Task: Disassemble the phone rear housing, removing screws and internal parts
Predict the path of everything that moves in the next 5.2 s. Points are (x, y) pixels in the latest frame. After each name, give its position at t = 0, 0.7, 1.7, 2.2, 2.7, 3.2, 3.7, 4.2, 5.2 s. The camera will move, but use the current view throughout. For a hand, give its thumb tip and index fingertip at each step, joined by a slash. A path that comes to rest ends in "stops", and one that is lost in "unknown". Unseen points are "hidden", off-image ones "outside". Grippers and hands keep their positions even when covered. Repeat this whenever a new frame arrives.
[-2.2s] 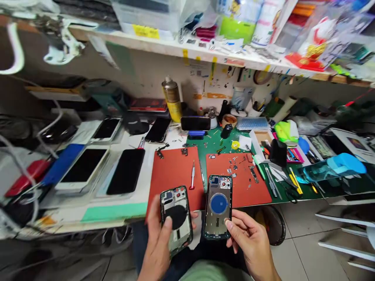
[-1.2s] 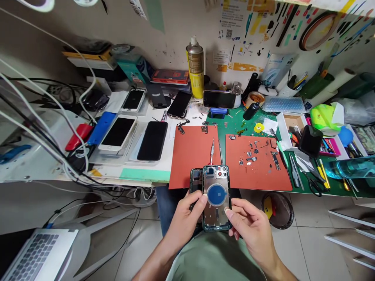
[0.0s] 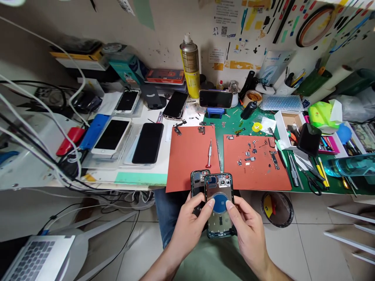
phone rear housing with black coil: (199, 187) (198, 185) (197, 186) (197, 201) (197, 199) (198, 194) (199, 194) (194, 194) (193, 203)
phone rear housing with blue disc: (220, 205) (219, 206) (218, 209) (238, 204) (233, 208) (229, 211) (226, 211) (221, 209) (229, 201)
left hand: (213, 199)/(205, 215) (213, 196)/(207, 213) (212, 199)/(211, 213) (206, 209)/(199, 225) (206, 206)/(198, 226) (209, 203)/(208, 216) (211, 203)/(212, 213) (207, 201)/(208, 211) (177, 194)/(187, 178)
right hand: (229, 204)/(221, 203) (228, 205)/(221, 205) (225, 207)/(218, 209) (246, 205)/(243, 200) (240, 209)/(235, 203) (236, 209)/(228, 208) (234, 208)/(227, 206) (230, 208)/(223, 201) (240, 201)/(238, 194)

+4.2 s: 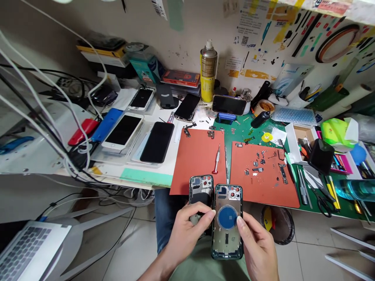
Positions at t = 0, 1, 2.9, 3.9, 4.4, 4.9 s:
phone rear housing with black coil: (201, 200) (198, 210) (196, 197) (118, 264) (122, 256) (120, 248)
phone rear housing with blue disc: (227, 220) (236, 212) (296, 134) stops
left hand: (214, 210)/(213, 221) (184, 199)/(192, 181) (181, 188)/(188, 170) (94, 277)/(116, 240) (112, 263)/(119, 242) (112, 253)/(124, 234)
right hand: (238, 221)/(229, 212) (246, 214)/(244, 205) (309, 145)/(304, 145) (185, 235)/(195, 240) (154, 200)/(157, 194) (145, 194)/(148, 190)

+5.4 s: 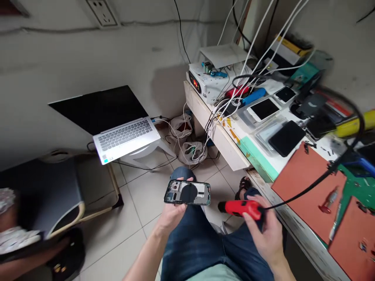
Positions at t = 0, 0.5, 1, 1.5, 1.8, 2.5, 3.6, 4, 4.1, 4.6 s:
phone rear housing with black coil: (187, 193) (213, 211) (218, 211) (230, 204) (257, 206) (278, 192) (266, 195) (273, 196) stops
red corded heat gun: (241, 208) (322, 256) (336, 259) outside hidden outside outside outside outside outside
left hand: (185, 203)/(181, 179) (213, 226)/(195, 181) (220, 214)/(207, 180) (226, 206)/(218, 188) (263, 219)/(240, 191) (273, 202)/(269, 176) (255, 203)/(255, 184) (263, 205)/(260, 182) stops
right hand: (243, 210)/(248, 196) (340, 236)/(325, 220) (360, 239)/(337, 224) outside unknown

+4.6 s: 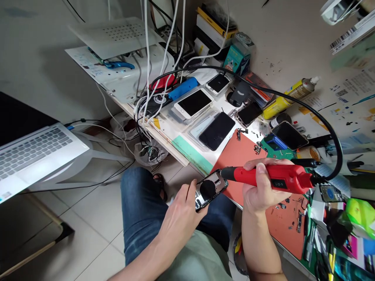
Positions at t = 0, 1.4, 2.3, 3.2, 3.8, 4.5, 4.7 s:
red corded heat gun: (267, 176) (268, 181) (267, 176) (270, 166) (271, 168) stops
right hand: (259, 164)/(276, 165) (259, 166)/(276, 168) (264, 163)/(278, 164) (280, 150)/(283, 153) (281, 151)/(285, 154) (284, 153)/(288, 155) (284, 154)/(288, 157)

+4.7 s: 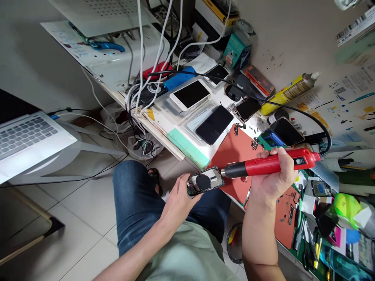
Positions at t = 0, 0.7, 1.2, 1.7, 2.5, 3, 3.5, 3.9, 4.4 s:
phone rear housing with black coil: (205, 181) (205, 181) (205, 188) (208, 188) (207, 189) (207, 188) (207, 188) (201, 184) (201, 183)
red corded heat gun: (269, 164) (269, 164) (272, 178) (271, 178) (270, 175) (267, 172) (268, 173) (265, 166) (265, 165)
left hand: (197, 190)/(191, 174) (197, 190)/(190, 175) (204, 197)/(194, 178) (210, 198)/(201, 177) (209, 198)/(200, 180) (210, 197)/(199, 180) (209, 198)/(198, 180) (195, 194)/(185, 179) (194, 191)/(186, 178)
right hand: (282, 149)/(285, 151) (283, 150)/(287, 152) (268, 165)/(286, 166) (264, 164)/(282, 166) (266, 163)/(284, 164) (268, 162)/(283, 163) (268, 160)/(281, 162) (276, 154)/(283, 155) (277, 150)/(281, 152)

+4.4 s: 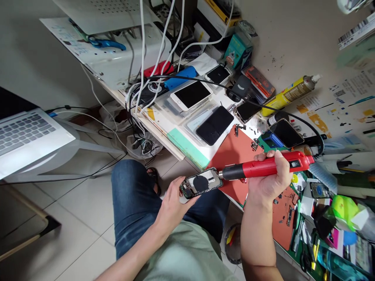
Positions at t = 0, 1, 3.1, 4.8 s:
right hand: (278, 152)/(281, 153) (293, 149)/(281, 150) (288, 148)/(279, 148) unknown

